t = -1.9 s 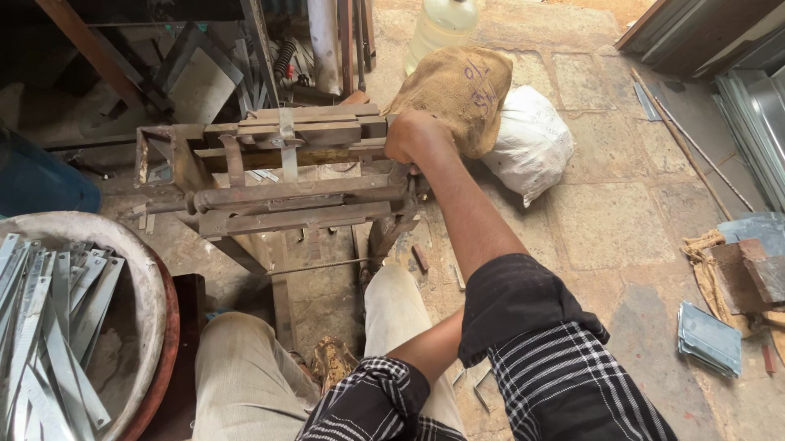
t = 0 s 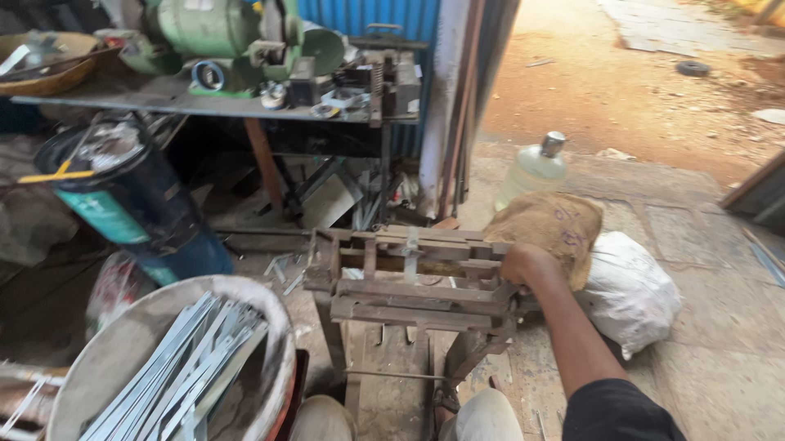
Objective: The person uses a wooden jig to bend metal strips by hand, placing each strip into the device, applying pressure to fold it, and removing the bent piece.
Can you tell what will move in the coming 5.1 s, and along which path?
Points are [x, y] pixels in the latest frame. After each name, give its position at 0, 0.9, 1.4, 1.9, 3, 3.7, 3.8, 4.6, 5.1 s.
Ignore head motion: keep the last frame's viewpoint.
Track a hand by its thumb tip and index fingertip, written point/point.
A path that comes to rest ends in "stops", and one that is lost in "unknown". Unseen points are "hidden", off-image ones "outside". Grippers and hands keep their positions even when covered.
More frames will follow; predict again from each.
galvanized metal strip: hidden [364, 355] [371, 366] [361, 381] [372, 341] [373, 324] [373, 326] stops
bending jig lever handle: [508, 287] [500, 289] [501, 289] [503, 290] [501, 290] [501, 288] [500, 288] [502, 322] [498, 326]
left hand: [205, 423]/[189, 412] [347, 414]/[353, 419] [368, 419]/[376, 422] [368, 424]/[374, 429] [371, 349]/[381, 363] [374, 321]/[384, 331] [375, 321]/[384, 331] [369, 321]/[382, 333] [341, 328]/[343, 316]
right hand: [514, 285]/[521, 290] [505, 276]/[508, 287] [505, 277]/[509, 288] [508, 280]/[512, 293] [504, 276]/[509, 289] [505, 275]/[509, 287] [506, 274]/[510, 288] [500, 329]/[515, 327] [493, 330]/[509, 325]

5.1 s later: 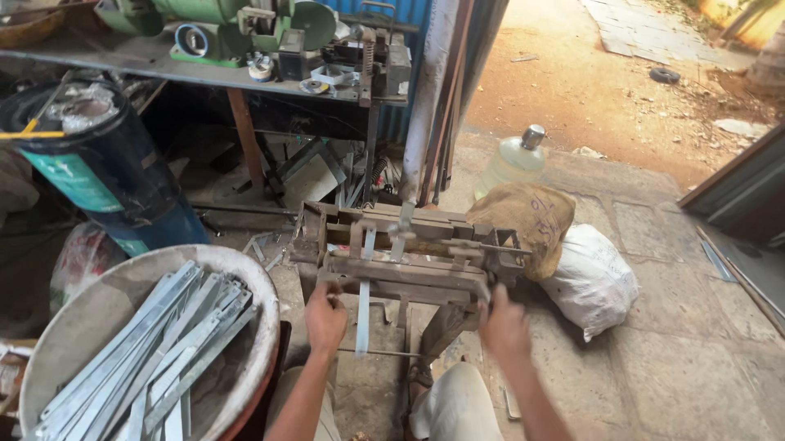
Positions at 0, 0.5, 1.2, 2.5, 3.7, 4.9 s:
galvanized metal strip: [364, 301] [373, 264] [353, 291] [361, 332] [365, 276] [369, 292]
bending jig lever handle: [487, 298] [489, 264] [486, 268] [488, 267] [487, 264] [488, 307]
left hand: [334, 298]/[336, 287] [388, 292]/[361, 278] [357, 319]/[353, 304] [358, 359]/[368, 361] [363, 299]/[372, 299] [351, 300]/[359, 297]
right hand: [482, 302]/[497, 297] [492, 259]/[497, 266] [492, 251]/[495, 265] [494, 247]/[497, 260] [490, 245]/[494, 259] [485, 321]/[492, 321]

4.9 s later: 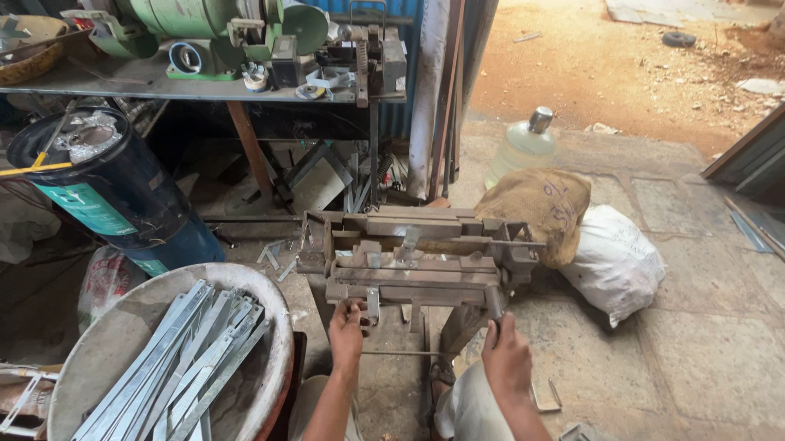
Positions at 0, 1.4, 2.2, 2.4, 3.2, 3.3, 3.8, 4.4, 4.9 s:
galvanized metal strip: hidden hidden hidden hidden hidden hidden hidden [356, 343] [365, 326]
bending jig lever handle: [495, 306] [498, 264] stops
left hand: [356, 304]/[363, 300] [567, 397]/[566, 394] [220, 381]/[207, 373] [212, 387]/[188, 376] [166, 350]/[131, 355] [168, 352]/[133, 354] [196, 397]/[194, 386] [357, 362]/[364, 363] [368, 328]/[373, 333]
right hand: [492, 321]/[500, 321] [503, 249]/[506, 259] [504, 253]/[511, 262] [500, 250]/[508, 260] stops

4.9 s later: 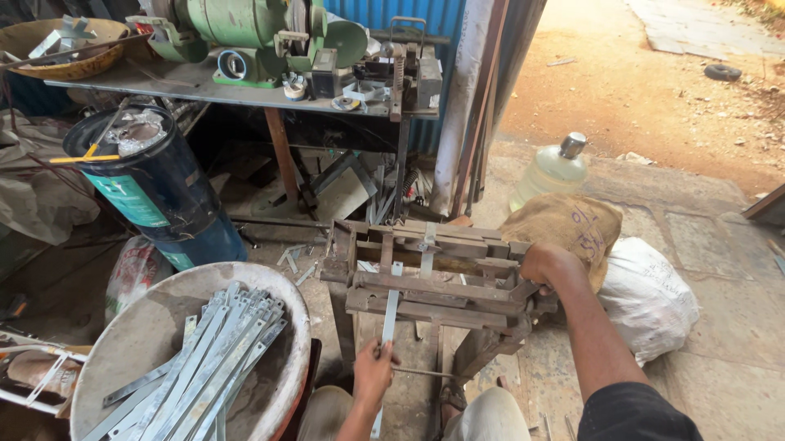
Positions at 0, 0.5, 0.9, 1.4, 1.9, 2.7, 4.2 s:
galvanized metal strip: [386, 341] [393, 315] [394, 313] [396, 314] [399, 324] [394, 284] [401, 300]
bending jig lever handle: [525, 292] [526, 289] [525, 288] [526, 290] [538, 314] [521, 297] [527, 290]
left hand: [389, 344]/[394, 349] [396, 312]/[403, 321] [397, 312]/[403, 320] [398, 313]/[403, 321] [387, 314]/[393, 320] [407, 317]/[399, 302] [402, 311]/[408, 322]
right hand: [531, 274]/[536, 286] [531, 273]/[534, 286] [530, 274]/[535, 285] [534, 273]/[536, 286] [532, 315]/[545, 319] [533, 286]/[535, 291] [535, 272]/[539, 288]

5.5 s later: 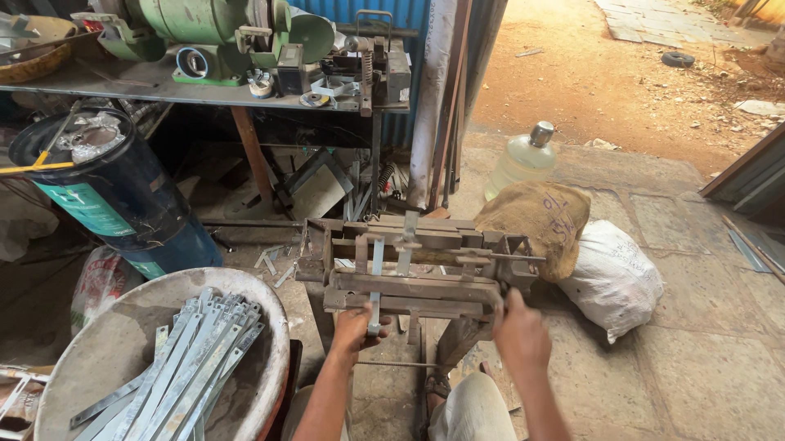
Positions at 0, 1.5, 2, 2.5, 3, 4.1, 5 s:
galvanized metal strip: [375, 292] [484, 419] hidden hidden hidden hidden hidden
galvanized metal strip: hidden hidden hidden hidden hidden [164, 404] [191, 383]
bending jig lever handle: [502, 306] [489, 264] [485, 279] [482, 268] [497, 273] stops
left hand: [368, 304]/[379, 313] [440, 419]/[456, 414] [576, 435]/[576, 432] [298, 386]/[291, 367] [188, 412]/[169, 402] [153, 404]/[150, 407] [211, 383]/[210, 378]
right hand: [498, 308]/[510, 305] [496, 262]/[501, 266] [487, 264]/[493, 274] [491, 257]/[493, 258] [497, 259]/[508, 272] stops

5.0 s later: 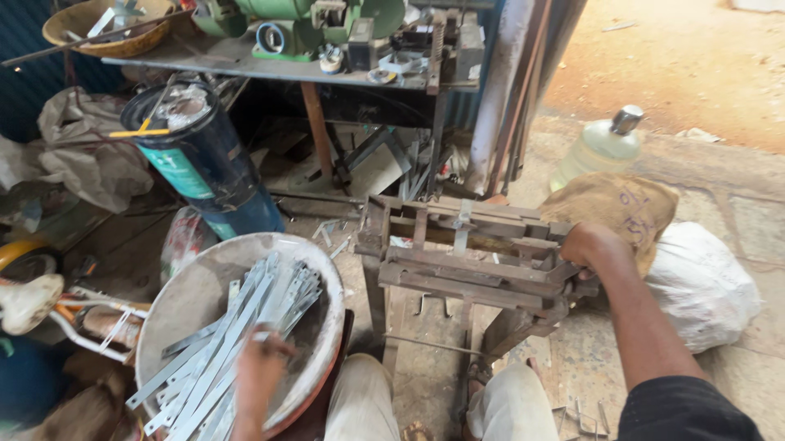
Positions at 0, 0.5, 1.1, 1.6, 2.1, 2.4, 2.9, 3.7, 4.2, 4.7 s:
galvanized metal strip: [263, 333] [405, 336] [410, 339] [416, 342] [418, 339] [424, 309] [424, 292] [425, 289] [421, 306] [424, 288]
bending jig lever handle: [563, 272] [565, 269] [565, 271] [567, 270] [564, 269] [564, 269] [565, 270] [564, 269] [555, 317] [568, 290]
left hand: [278, 336]/[278, 331] [402, 345]/[412, 343] [415, 347]/[402, 337] [420, 350]/[416, 352] [423, 345]/[425, 352] [431, 306]/[432, 315] [431, 285]/[434, 299] [431, 285]/[433, 295] [408, 287]/[409, 296] [412, 295]/[422, 267]
right hand: [567, 255]/[572, 269] [569, 254]/[573, 270] [575, 255]/[579, 269] [575, 253]/[577, 267] [575, 253]/[576, 267] [577, 251]/[575, 262] [574, 255]/[574, 268] [575, 250]/[578, 262] [550, 330]/[558, 338] [557, 287]/[571, 287]

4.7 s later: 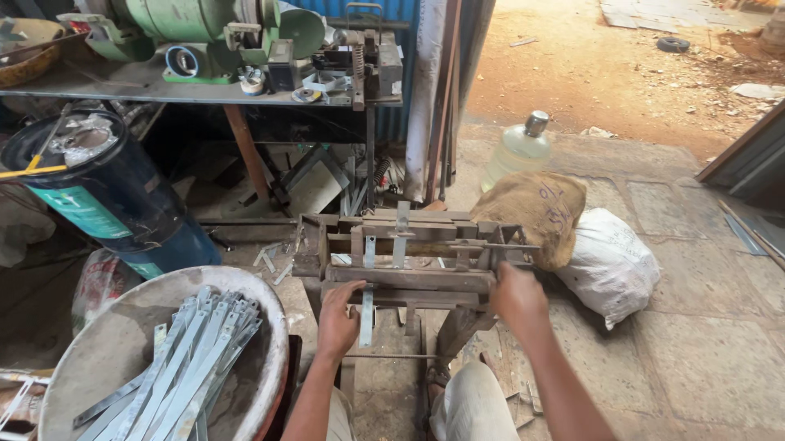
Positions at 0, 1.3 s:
left hand: [357, 308]/[363, 280] [371, 325]/[377, 338]
right hand: [490, 281]/[503, 279] [502, 250]/[505, 262]

